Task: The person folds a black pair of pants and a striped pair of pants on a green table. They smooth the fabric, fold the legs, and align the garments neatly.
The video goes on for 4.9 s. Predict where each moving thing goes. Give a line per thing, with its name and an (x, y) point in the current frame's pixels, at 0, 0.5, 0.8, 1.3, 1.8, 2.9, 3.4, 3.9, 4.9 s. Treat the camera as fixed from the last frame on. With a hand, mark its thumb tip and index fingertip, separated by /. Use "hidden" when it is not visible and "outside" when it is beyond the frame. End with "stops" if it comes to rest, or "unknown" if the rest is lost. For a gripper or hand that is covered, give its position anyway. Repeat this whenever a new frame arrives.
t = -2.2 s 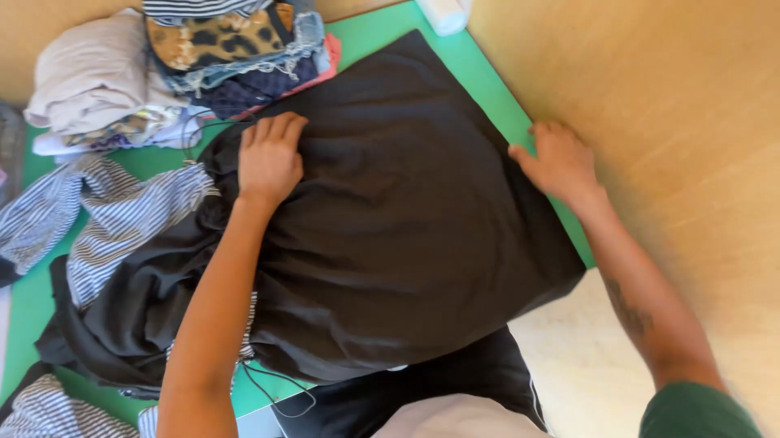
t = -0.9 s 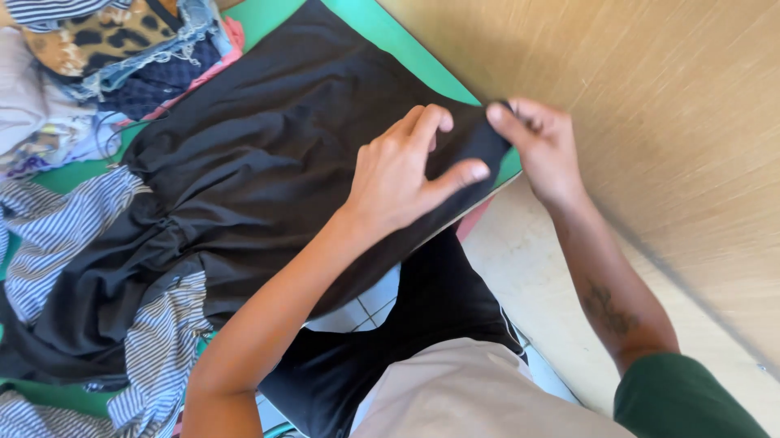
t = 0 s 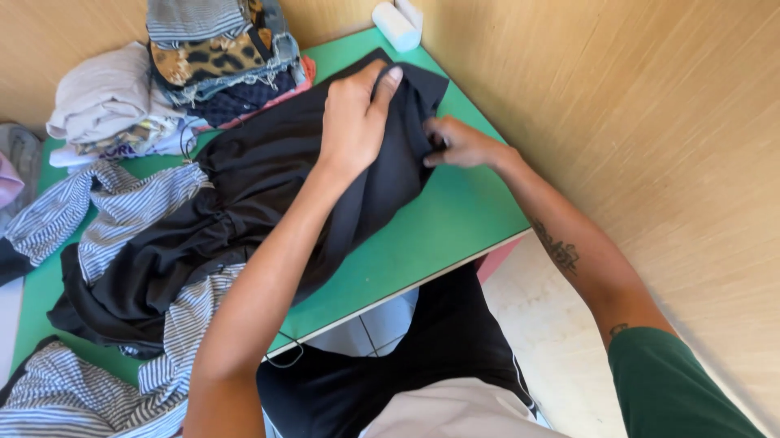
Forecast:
black dress with striped sleeves: (268, 201) (274, 190) (277, 202) (281, 203) (285, 205) (287, 208) (281, 210) (315, 205) (268, 209)
left hand: (396, 70)/(376, 97) (430, 149)/(436, 138) (503, 246)/(495, 242) (404, 120)/(401, 112) (403, 72)/(391, 72) (399, 77)/(385, 63) (397, 76)/(415, 70) (392, 70)/(393, 69) (375, 42)/(358, 33)
right hand: (425, 166)/(426, 144) (473, 113)/(464, 119) (492, 157)/(482, 165) (480, 192)/(488, 187) (493, 212)/(504, 221) (546, 222)/(545, 233) (548, 232)/(546, 226) (544, 214)/(539, 218) (544, 228)/(547, 232)

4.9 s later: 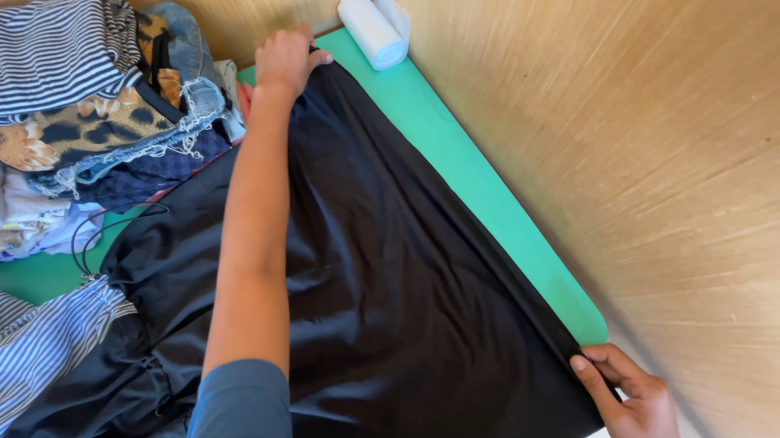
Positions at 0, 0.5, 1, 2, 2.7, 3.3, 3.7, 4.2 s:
black dress with striped sleeves: (201, 335) (207, 332) (222, 331) (247, 305) (236, 293) (234, 304) (226, 289) (233, 287)
left hand: (331, 58)/(306, 45) (336, 61)/(319, 48) (312, 43)/(301, 34) (350, 247)/(349, 240) (279, 392)/(278, 353) outside outside outside
right hand: (577, 363)/(581, 365) (582, 369)/(590, 362) (590, 334)/(607, 334) (488, 314)/(486, 284) (450, 281)/(456, 227) (395, 295)/(384, 248) outside outside

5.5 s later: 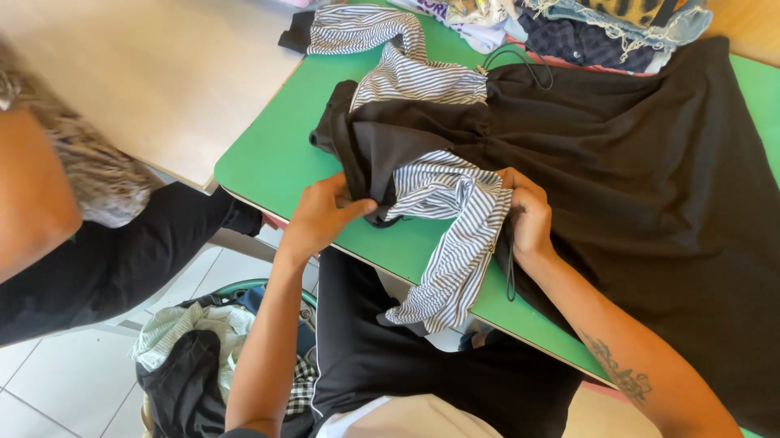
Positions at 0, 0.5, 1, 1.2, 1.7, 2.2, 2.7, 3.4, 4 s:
black dress with striped sleeves: (536, 148) (537, 149) (535, 141) (534, 139) (533, 154) (532, 165) (543, 178) (548, 173) (541, 165)
left hand: (373, 201)/(365, 186) (317, 107)/(322, 113) (288, 147)/(294, 150) (287, 141)/(297, 147) (304, 141)/(288, 137) (439, 272)/(436, 222) (410, 267)/(411, 222) (413, 328)/(394, 344) (352, 288)/(368, 289)
right hand: (503, 204)/(500, 206) (513, 202)/(508, 200) (507, 208)/(503, 207) (500, 212)/(501, 213) (428, 298)/(424, 294) (505, 198)/(512, 158) (565, 200)/(573, 167) (540, 245)/(537, 224) (518, 313)/(499, 274)

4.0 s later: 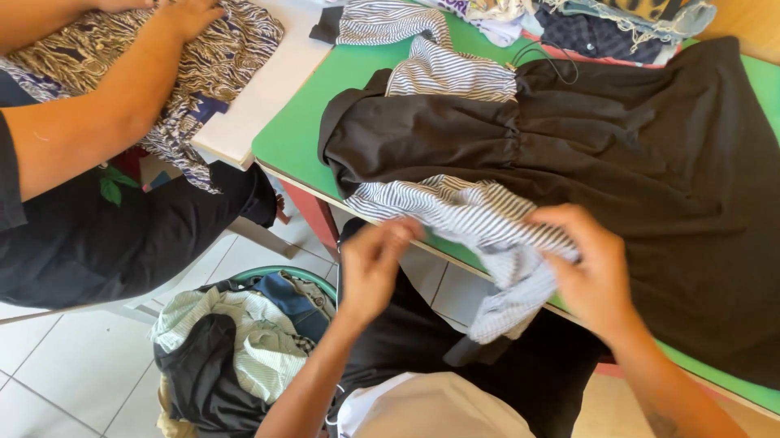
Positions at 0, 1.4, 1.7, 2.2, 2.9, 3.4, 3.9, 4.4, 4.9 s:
black dress with striped sleeves: (561, 140) (610, 139) (596, 151) (575, 148) (568, 137) stops
left hand: (400, 231)/(412, 236) (370, 41)/(369, 43) (433, 93)/(416, 7) (401, 116)/(394, 106) (393, 74)/(399, 82) (404, 71)/(405, 76) (384, 65)/(390, 94) (375, 67)/(383, 88) (378, 89)/(404, 80)
right hand: (549, 256)/(534, 220) (693, 6)/outside (528, 92)/(537, 47) (470, 63)/(472, 70) (419, 114)/(438, 91) (436, 83)/(444, 79) (428, 84)/(430, 81) (432, 93)/(434, 94) (450, 91)/(449, 87)

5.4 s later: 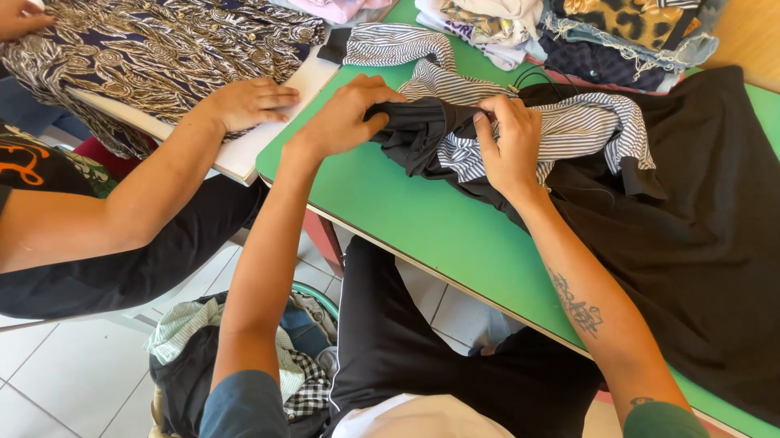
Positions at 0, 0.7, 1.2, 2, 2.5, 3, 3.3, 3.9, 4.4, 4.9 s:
left hand: (382, 119)/(405, 107) (363, 101)/(359, 102) (356, 111)/(374, 109) (392, 76)/(397, 86) (376, 127)/(397, 105) (340, 96)/(343, 63) (363, 88)/(360, 80) (330, 114)/(338, 90) (421, 163)/(413, 155) (329, 185)/(322, 201)
right hand: (480, 114)/(478, 114) (441, 151)/(439, 152) (467, 135)/(466, 137) (523, 115)/(516, 116) (549, 116)/(541, 113) (540, 115)/(534, 114) (534, 116)/(528, 118) (523, 114)/(518, 117) (435, 163)/(443, 132) (534, 181)/(546, 150)

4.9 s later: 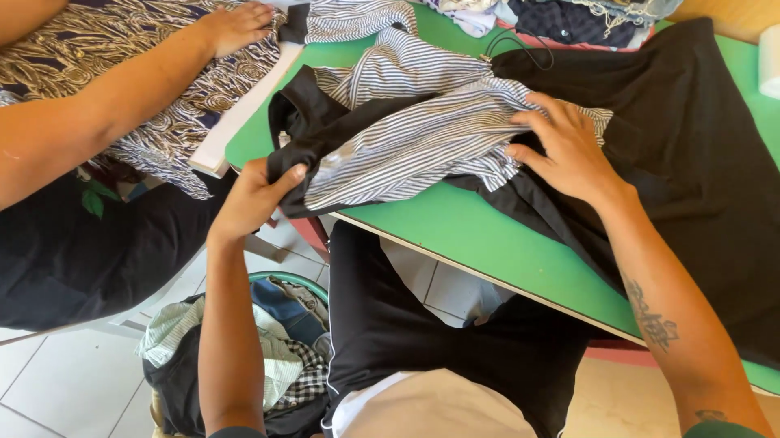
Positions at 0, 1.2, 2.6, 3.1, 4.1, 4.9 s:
black dress with striped sleeves: (542, 134) (552, 158) (554, 227) (515, 176) (519, 181) (511, 191)
left hand: (302, 170)/(296, 188) (332, 285)/(357, 282) (329, 236)/(305, 182) (399, 90)/(407, 56) (592, 113)/(582, 117) (569, 116)/(561, 111)
right hand: (508, 148)/(519, 115) (636, 301)/(636, 277) outside (740, 133)/(779, 120) unknown

